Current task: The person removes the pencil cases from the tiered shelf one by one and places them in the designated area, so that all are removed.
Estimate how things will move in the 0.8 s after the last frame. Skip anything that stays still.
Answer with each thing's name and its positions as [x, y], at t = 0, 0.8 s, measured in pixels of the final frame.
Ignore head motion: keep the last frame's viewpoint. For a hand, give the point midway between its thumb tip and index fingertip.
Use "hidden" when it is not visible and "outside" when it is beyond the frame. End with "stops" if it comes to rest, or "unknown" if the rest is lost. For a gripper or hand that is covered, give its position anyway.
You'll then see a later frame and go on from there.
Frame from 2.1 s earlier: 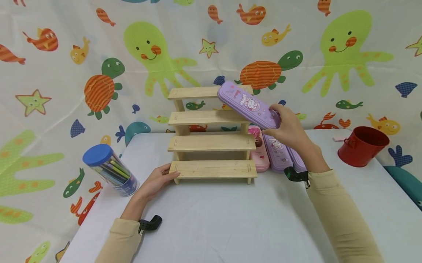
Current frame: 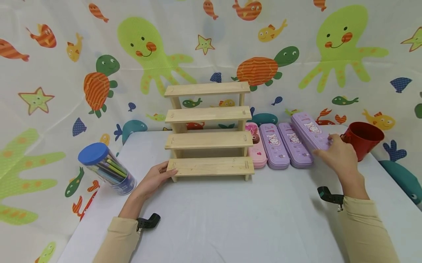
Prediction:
right hand: [321, 145] [320, 156]

